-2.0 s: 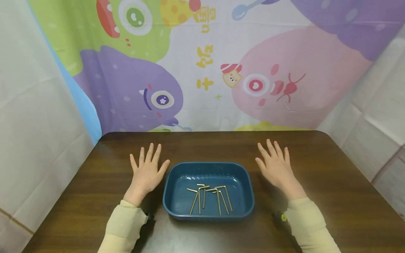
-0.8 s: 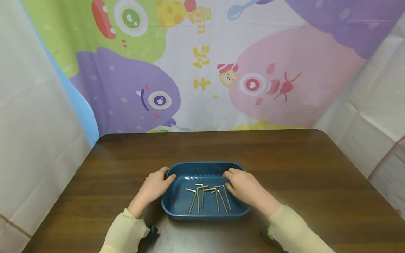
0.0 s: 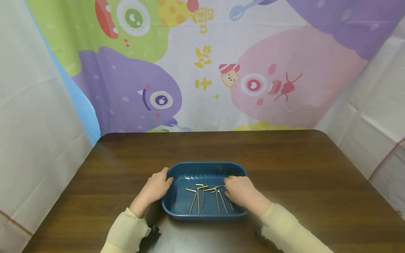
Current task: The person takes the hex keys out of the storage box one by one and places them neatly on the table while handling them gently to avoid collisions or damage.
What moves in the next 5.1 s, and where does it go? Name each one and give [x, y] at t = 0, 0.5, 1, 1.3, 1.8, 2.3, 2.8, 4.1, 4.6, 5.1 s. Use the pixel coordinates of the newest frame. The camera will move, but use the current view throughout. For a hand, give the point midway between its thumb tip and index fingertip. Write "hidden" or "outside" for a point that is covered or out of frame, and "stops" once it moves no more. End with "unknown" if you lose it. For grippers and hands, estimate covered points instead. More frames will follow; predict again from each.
L-shaped metal hex key: [226, 192] [226, 189] [225, 189] [225, 188] [225, 186] [225, 185] [227, 184] [227, 181] [228, 180] [232, 176]
right hand: [224, 186] [225, 184] [226, 183] [227, 183] [225, 182] [225, 182] [225, 181] [227, 179] [226, 178] [229, 176]

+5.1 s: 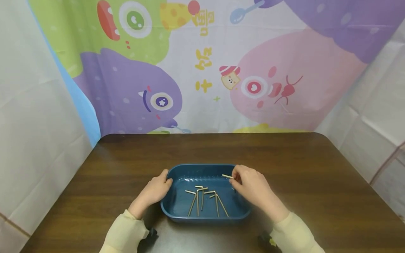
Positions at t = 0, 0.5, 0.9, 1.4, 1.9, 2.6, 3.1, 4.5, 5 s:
L-shaped metal hex key: [232, 179] [234, 181] [236, 178] [237, 175] [239, 174] [251, 165] [259, 161] [259, 178] [259, 180]
right hand: [229, 178] [230, 176] [231, 172] [231, 169] [234, 166] [247, 155] [252, 152] [251, 165] [251, 168]

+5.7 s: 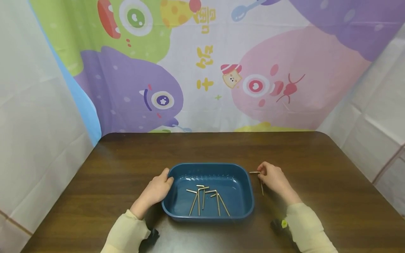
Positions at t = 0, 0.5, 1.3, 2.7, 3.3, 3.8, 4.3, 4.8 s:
right hand: [254, 170] [254, 170] [254, 171] [250, 164] [243, 165] [235, 168] [228, 173] [221, 178]

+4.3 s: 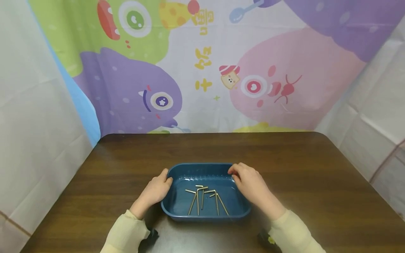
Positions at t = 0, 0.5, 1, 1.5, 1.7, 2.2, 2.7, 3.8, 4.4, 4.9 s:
L-shaped metal hex key: [216, 200] [216, 200] [216, 200] [216, 200] [216, 200] [219, 197] [220, 196] [223, 192] [226, 184] [231, 179]
right hand: [227, 173] [220, 178] [213, 185] [210, 190] [211, 192] [213, 191] [215, 191] [218, 186] [221, 179] [226, 173]

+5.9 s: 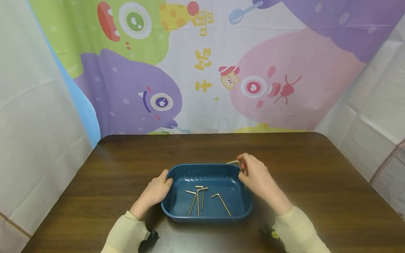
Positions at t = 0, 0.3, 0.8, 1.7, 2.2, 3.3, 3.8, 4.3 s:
L-shaped metal hex key: [241, 169] [245, 167] [251, 166] [258, 165] [262, 167] [268, 173] [269, 176] [269, 177]
right hand: [236, 164] [239, 163] [246, 161] [252, 160] [256, 161] [261, 168] [262, 171] [263, 173]

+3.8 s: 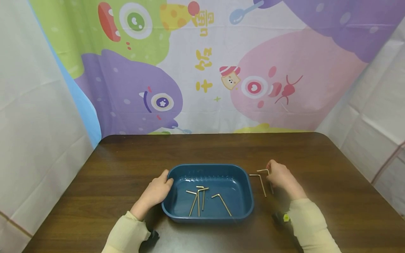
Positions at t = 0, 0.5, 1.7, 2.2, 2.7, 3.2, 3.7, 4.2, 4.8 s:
L-shaped metal hex key: [270, 176] [270, 178] [269, 180] [269, 181] [270, 181] [269, 180] [271, 187] [271, 187] hidden
right hand: [263, 171] [264, 173] [263, 175] [263, 175] [263, 176] [264, 176] [262, 168] [255, 163] [247, 162]

